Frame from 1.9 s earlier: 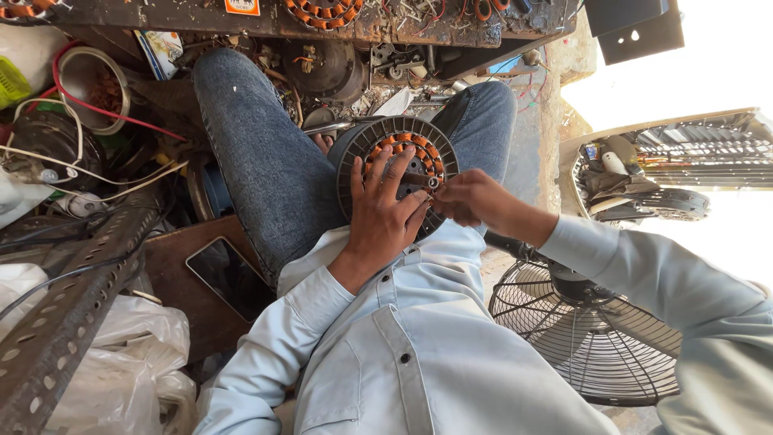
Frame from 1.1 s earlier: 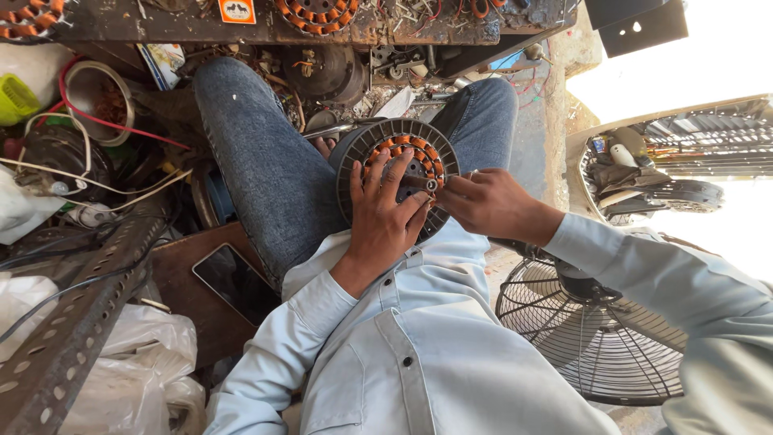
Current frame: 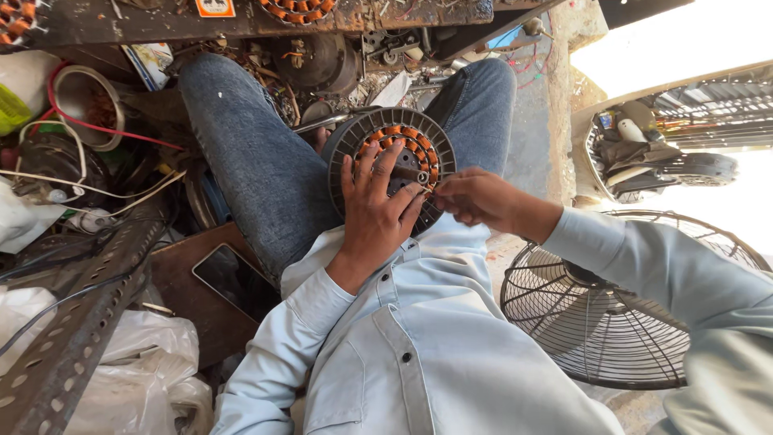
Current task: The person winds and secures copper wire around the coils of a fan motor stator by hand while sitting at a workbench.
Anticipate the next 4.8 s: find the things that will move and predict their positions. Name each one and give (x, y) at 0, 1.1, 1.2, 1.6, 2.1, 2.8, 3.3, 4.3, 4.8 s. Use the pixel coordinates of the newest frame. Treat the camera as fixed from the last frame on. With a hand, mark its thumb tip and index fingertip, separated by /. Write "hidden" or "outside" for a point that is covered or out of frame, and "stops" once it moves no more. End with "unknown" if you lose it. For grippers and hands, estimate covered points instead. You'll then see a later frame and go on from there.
copper-wound fan stator with dark grey core: (396, 164) (402, 162) (402, 161) (403, 163) (402, 164) (421, 162) (414, 160) (418, 138) (426, 155)
left hand: (424, 201)/(419, 190) (427, 200)/(422, 190) (427, 199)/(421, 190) (429, 199)/(422, 191) (428, 200)/(420, 190) (426, 201)/(413, 187) (418, 192)/(413, 185) (420, 178)/(410, 168) (429, 204)/(420, 188)
right hand: (440, 197)/(439, 198) (447, 198)/(447, 189) (441, 196)/(441, 190) (446, 199)/(446, 189) (447, 199)/(446, 198) (460, 198)/(457, 191) (482, 120)/(478, 122) outside (546, 102)/(552, 91)

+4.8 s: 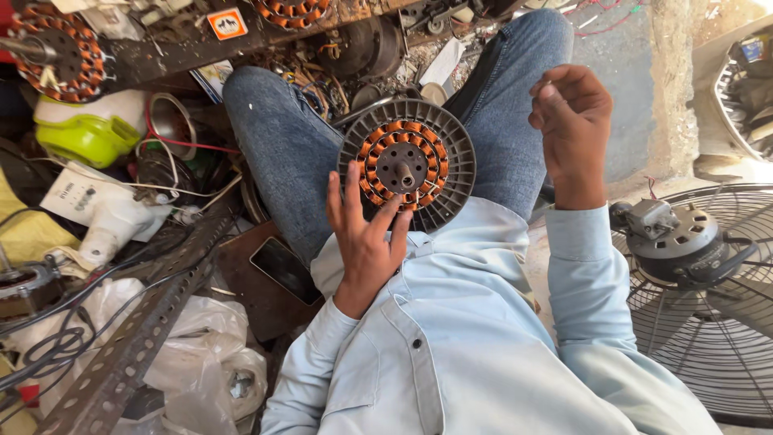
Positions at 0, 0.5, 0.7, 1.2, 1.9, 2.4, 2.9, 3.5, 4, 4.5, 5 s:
small white wire sleeve: (547, 83) (497, 120) (491, 132) (464, 157) (461, 157) (432, 183) (430, 184) (427, 186) (420, 188) stops
left hand: (409, 214)/(400, 198) (424, 193)/(420, 184) (430, 190)/(427, 185) (408, 201)/(404, 197) (418, 197)/(415, 192) (422, 192)/(418, 187) (419, 191)/(415, 189) (421, 197)/(415, 184) stops
right hand: (542, 90)/(548, 76) (497, 126)/(500, 115) (489, 138)/(492, 126) (467, 157)/(467, 149) (467, 157)/(467, 149) (441, 181)/(441, 174) (437, 183)/(438, 176) (431, 184)/(434, 178) (423, 191)/(423, 182) (418, 196)/(416, 186) (421, 187)/(423, 182)

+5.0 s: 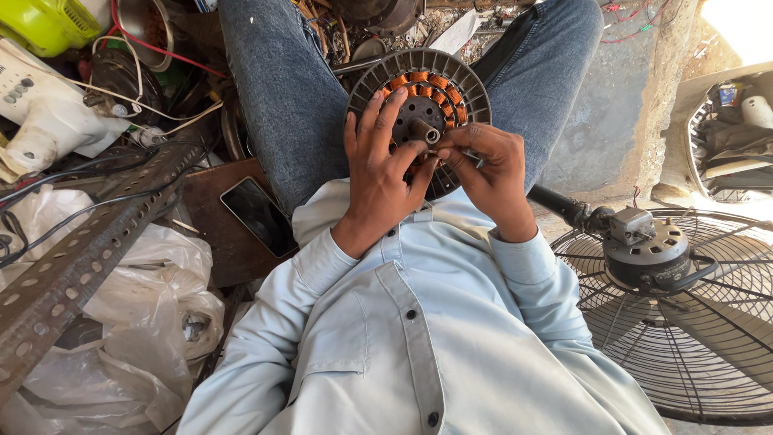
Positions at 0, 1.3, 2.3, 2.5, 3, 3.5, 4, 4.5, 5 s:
left hand: (435, 161)/(425, 148) (427, 158)/(422, 151) (423, 167)/(411, 145) (420, 170)/(414, 150) (427, 178)/(423, 163) (421, 182)/(415, 176) (380, 150)/(372, 136) outside outside
right hand: (439, 149)/(443, 144) (443, 158)/(447, 150) (433, 159)/(432, 147) (430, 167)/(433, 149) (464, 159)/(456, 140) (447, 165)/(447, 149) (436, 152)/(452, 147) outside outside

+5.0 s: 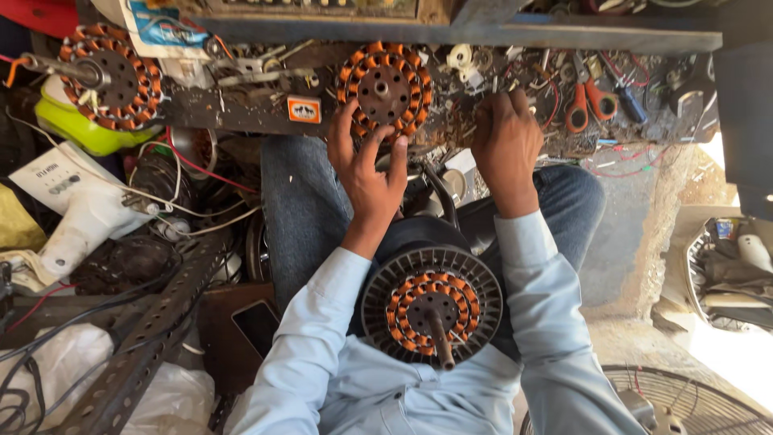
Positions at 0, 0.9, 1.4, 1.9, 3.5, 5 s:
copper-wound fan stator with dark grey core: (432, 313) (427, 321) (446, 189) (387, 141) (398, 238) hidden
copper-wound fan stator with rusty brown core: (384, 91) (387, 107) (338, 316) (424, 343) (437, 344) (435, 326)
left hand: (404, 141)/(393, 134) (399, 107)/(396, 100) (336, 354)/(335, 344) (436, 393)/(442, 380) (427, 426)/(420, 414) (426, 405)/(427, 396)
right hand: (482, 110)/(485, 109) (438, 371)/(431, 352) (449, 203)/(463, 183) (392, 141)/(403, 120) (557, 163)/(559, 172) (552, 381)/(555, 378)

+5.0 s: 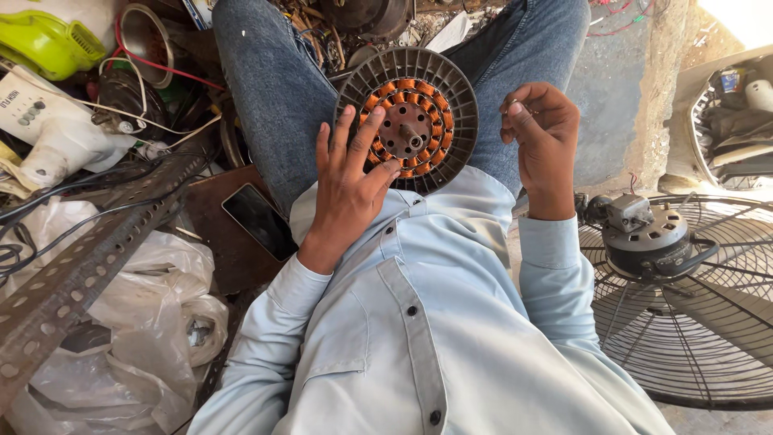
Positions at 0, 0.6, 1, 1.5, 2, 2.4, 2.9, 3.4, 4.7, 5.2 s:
small white wire sleeve: (513, 103) (503, 113) (495, 113) (482, 120) (457, 135) (454, 136) (454, 140) (462, 143) (456, 152) (454, 152)
left hand: (397, 173)/(397, 165) (408, 165)/(406, 151) (439, 171)/(431, 150) (432, 162)/(423, 147) (432, 142)/(433, 137) (438, 142)/(433, 145) (438, 155)/(428, 147) (432, 159)/(421, 147) (438, 152)/(430, 158) (439, 152)/(431, 159)
right hand: (511, 104)/(513, 101) (500, 113)/(505, 110) (494, 115)/(497, 113) (483, 121)/(489, 116) (461, 135)/(465, 133) (459, 134)/(463, 132) (459, 139)/(462, 135) (466, 145)/(469, 141) (462, 150)/(464, 146) (459, 150)/(460, 145)

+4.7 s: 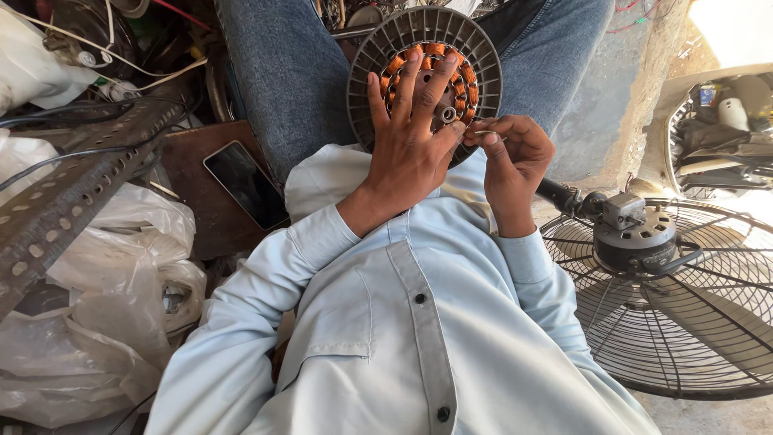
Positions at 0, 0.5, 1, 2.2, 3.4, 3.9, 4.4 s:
copper-wound fan stator with rusty brown core: (428, 93) (429, 94) (428, 95) (433, 92) (422, 102) (435, 93) (438, 106)
small white wire sleeve: (482, 133) (479, 133) (479, 133) (456, 137) hidden hidden hidden
left hand: (463, 131)/(452, 137) (463, 132)/(452, 137) (462, 132)/(452, 137) (452, 150)/(434, 158) (445, 147)/(426, 162) (441, 136)/(435, 128) (460, 141)/(460, 132)
right hand: (489, 132)/(491, 128) (485, 132)/(486, 127) (485, 132)/(486, 131) (458, 140)/(466, 132) outside outside (601, 62)/(604, 54)

